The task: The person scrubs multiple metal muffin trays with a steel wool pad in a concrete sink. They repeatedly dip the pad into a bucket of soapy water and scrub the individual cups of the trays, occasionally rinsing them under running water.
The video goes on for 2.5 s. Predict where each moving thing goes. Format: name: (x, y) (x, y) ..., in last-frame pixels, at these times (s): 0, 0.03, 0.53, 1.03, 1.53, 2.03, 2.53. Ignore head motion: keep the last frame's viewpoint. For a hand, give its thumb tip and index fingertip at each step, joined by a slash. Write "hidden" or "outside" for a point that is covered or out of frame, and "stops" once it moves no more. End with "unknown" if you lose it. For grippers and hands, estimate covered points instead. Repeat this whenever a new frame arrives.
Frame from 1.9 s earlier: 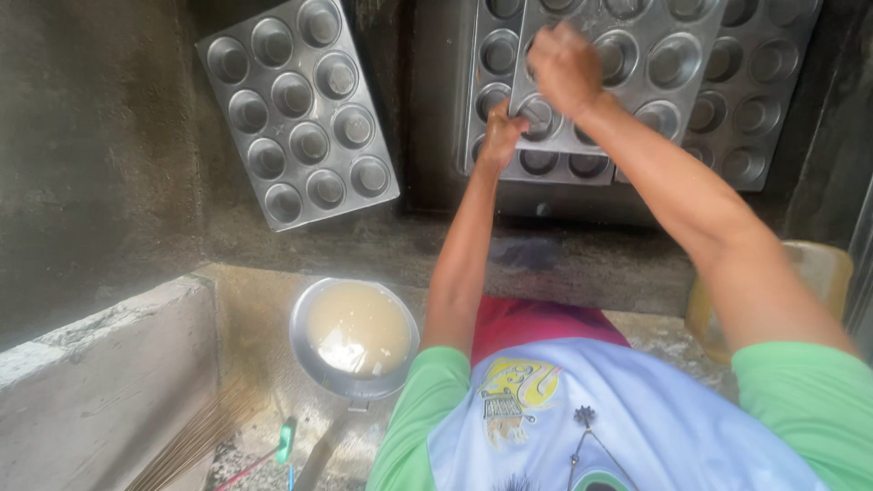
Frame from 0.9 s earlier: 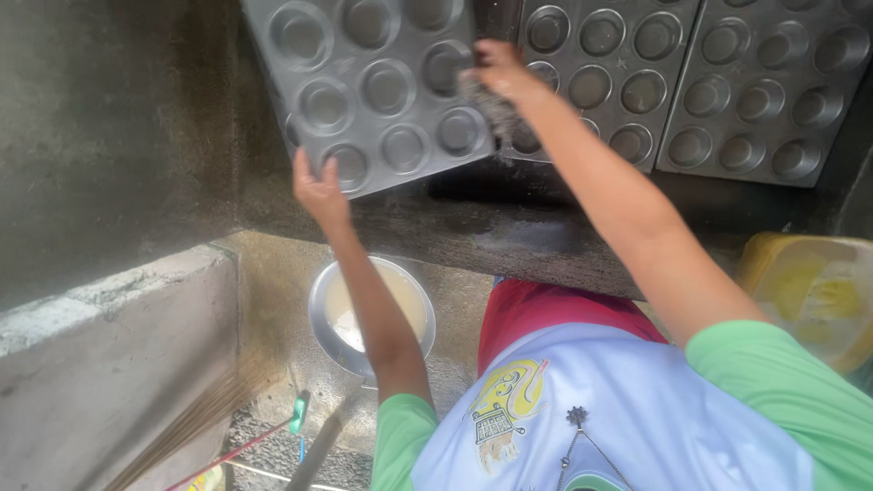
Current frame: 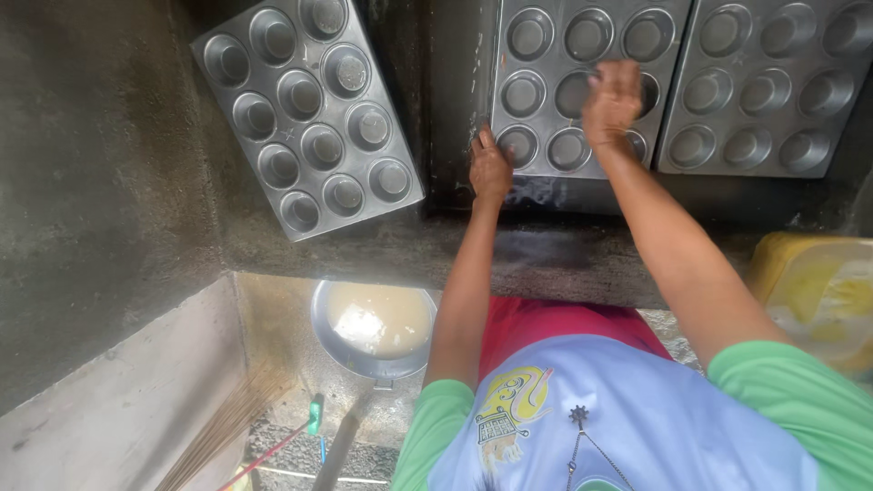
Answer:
steel wool pad: (597, 85) (576, 81) (584, 65) (592, 50) (600, 34) (627, 16) hidden
left hand: (511, 148)/(482, 122) (508, 147)/(481, 122) (496, 139)/(480, 116) stops
right hand: (589, 78)/(594, 67) (567, 77)/(571, 66) (506, 63)/(499, 53) unknown

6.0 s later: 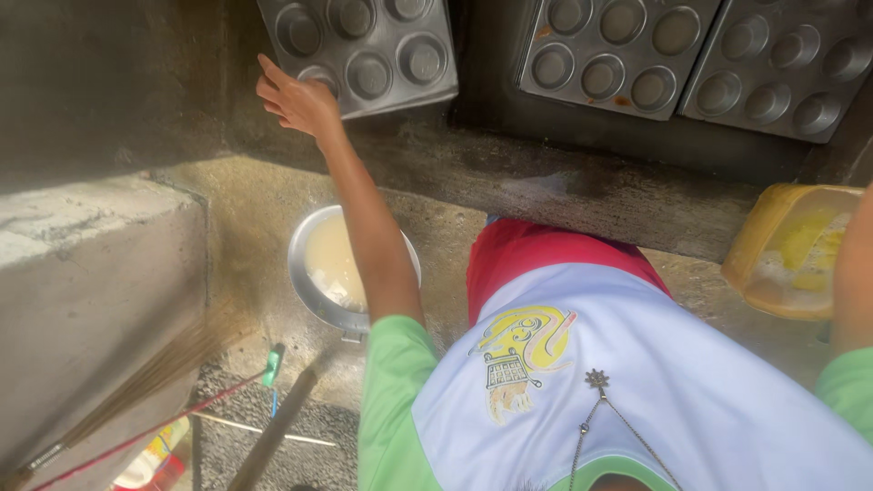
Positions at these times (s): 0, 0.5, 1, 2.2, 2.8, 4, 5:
steel wool pad: hidden hidden (803, 63) (655, 135) (660, 141) (800, 180) (790, 194)
stained metal muffin tray: (628, 14) (637, 3) (634, 3) outside outside (732, 23) (757, 23)
left hand: (310, 75)/(265, 50) (534, 76)/(522, 67) (539, 81)/(517, 77) (532, 75)/(514, 73) (541, 65)/(521, 59) (624, 122)/(625, 85) (647, 104)/(642, 76)

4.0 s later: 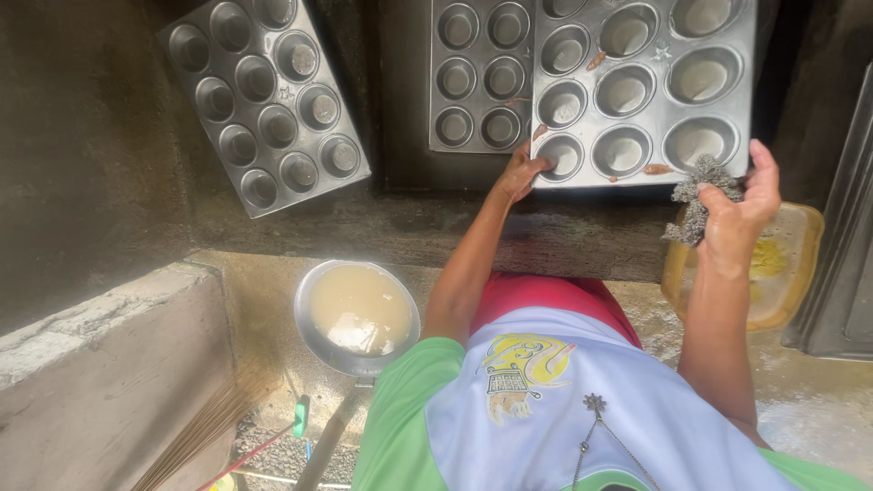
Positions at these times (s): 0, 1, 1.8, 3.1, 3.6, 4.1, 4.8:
steel wool pad: (700, 199) (685, 217) (521, 173) (503, 96) (500, 15) (464, 88) (575, 150)
stained metal muffin tray: (630, 61) (656, 57) (703, 84) stops
metal muffin tray: (488, 55) (488, 55) (498, 72) (498, 59) (501, 56) (508, 57) (475, 69)
left hand: (552, 162)/(549, 128) (567, 144)/(562, 118) (444, 134)/(426, 115) (439, 131)/(427, 123) (442, 132)/(427, 123) (448, 131)/(430, 127) (427, 142)/(427, 113)
right hand: (701, 188)/(745, 144) (694, 208)/(735, 173) (529, 180)/(523, 159) (510, 101)/(509, 93) (494, 28)/(495, 7) (473, 93)/(470, 80) (574, 135)/(579, 124)

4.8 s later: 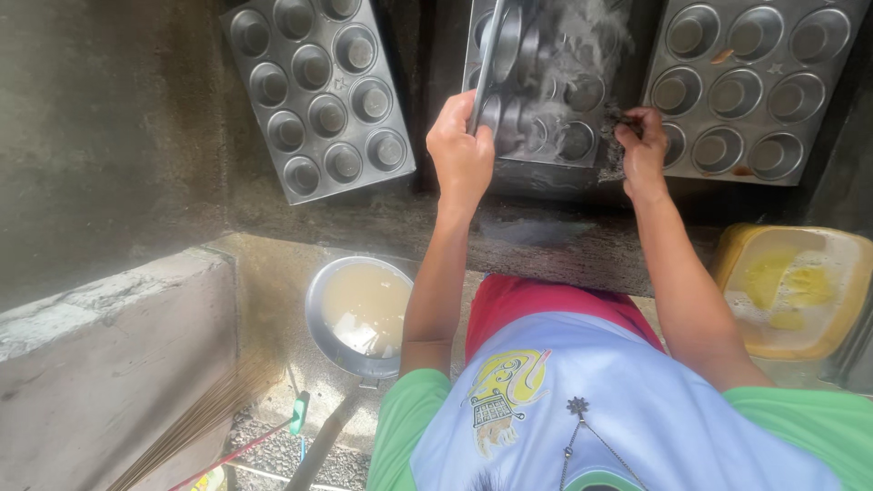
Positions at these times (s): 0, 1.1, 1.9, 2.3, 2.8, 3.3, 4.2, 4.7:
steel wool pad: (618, 143) (420, 243) (425, 223) (498, 206) (524, 187) (477, 104) (454, 120) (516, 84)
metal muffin tray: (525, 55) (356, 135) (358, 118) (347, 149) (302, 112) stops
metal muffin tray: (573, 102) (573, 102) (573, 102) (573, 102) (536, 76) (540, 67) stops
left hand: (478, 127)/(481, 97) (295, 212)/(278, 210) (405, 178)/(381, 155) (401, 203)/(367, 180) (464, 153)/(442, 138) (462, 149)/(458, 140) (463, 148)/(461, 145) (464, 150)/(462, 152)
right hand: (618, 128)/(625, 117) (416, 229)/(409, 214) (420, 212)/(415, 195) (493, 197)/(494, 176) (522, 184)/(521, 174) (469, 113)/(464, 103) (463, 115)/(465, 106) (516, 82)/(523, 77)

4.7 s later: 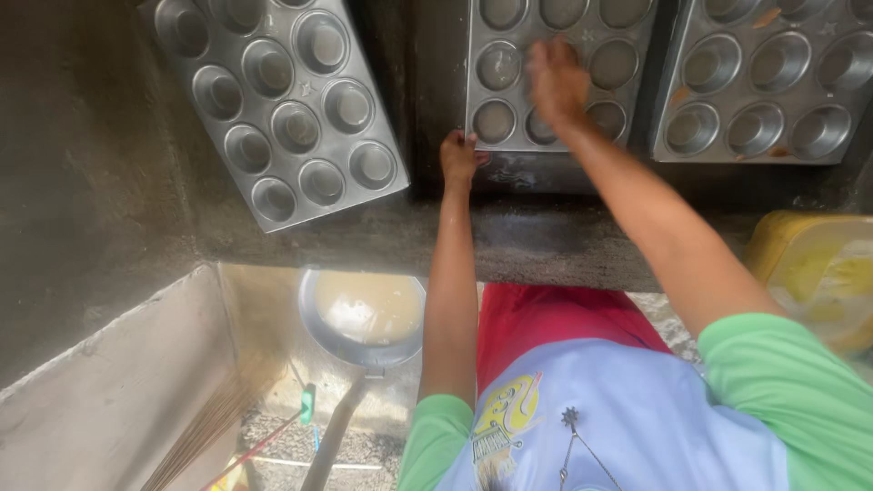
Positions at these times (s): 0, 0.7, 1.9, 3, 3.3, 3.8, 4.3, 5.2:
steel wool pad: (537, 61) (637, 105) hidden (575, 178) (529, 185) (424, 191) (585, 170) (758, 176)
metal muffin tray: (559, 38) (556, 46) (552, 68) (569, 79) (442, 99) (321, 105) (282, 102) (282, 102)
left hand: (476, 133)/(473, 135) (475, 139)/(472, 142) (477, 160)/(464, 143) (539, 224)/(553, 205) (413, 246)/(404, 232) (315, 228)/(276, 219) (488, 176)/(482, 152) (672, 141)/(662, 122)
right hand: (538, 58)/(546, 53) (607, 101)/(616, 91) unknown

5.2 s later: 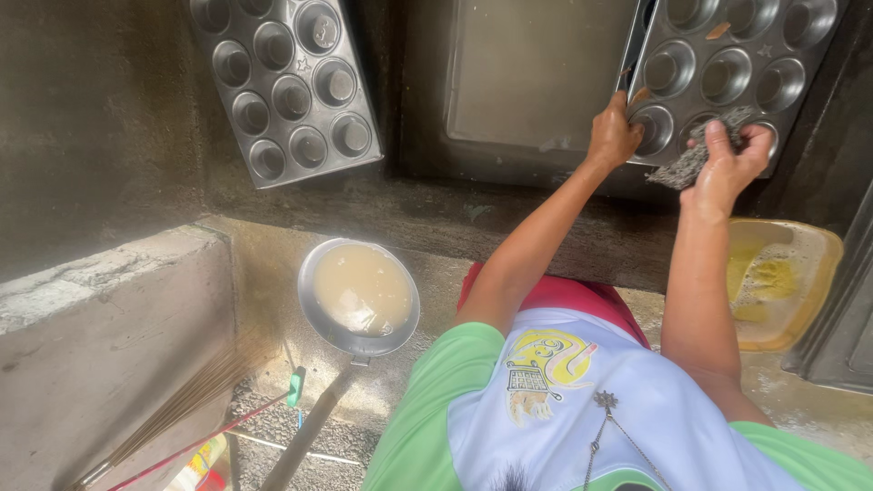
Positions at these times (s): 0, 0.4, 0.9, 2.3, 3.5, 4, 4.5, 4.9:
steel wool pad: (703, 150) (715, 131) (529, 78) (502, 4) (514, 1) (464, 62) (449, 83) (419, 37)
stained metal muffin tray: (737, 52) (615, 46) (505, 37) (542, 60) (551, 58) (555, 50) (563, 52) (561, 56)
left hand: (632, 124)/(623, 106) (515, 123)/(509, 100) (437, 112)/(421, 97) (460, 101)/(448, 98) (464, 102)/(450, 104) stops
right hand: (713, 125)/(737, 129) (698, 103)/(736, 56) (513, 64)/(526, 36) (499, 20)/(501, 10) (506, 26)/(505, 15) (462, 74)/(463, 72) (451, 71)/(448, 67) (428, 51)/(423, 48)

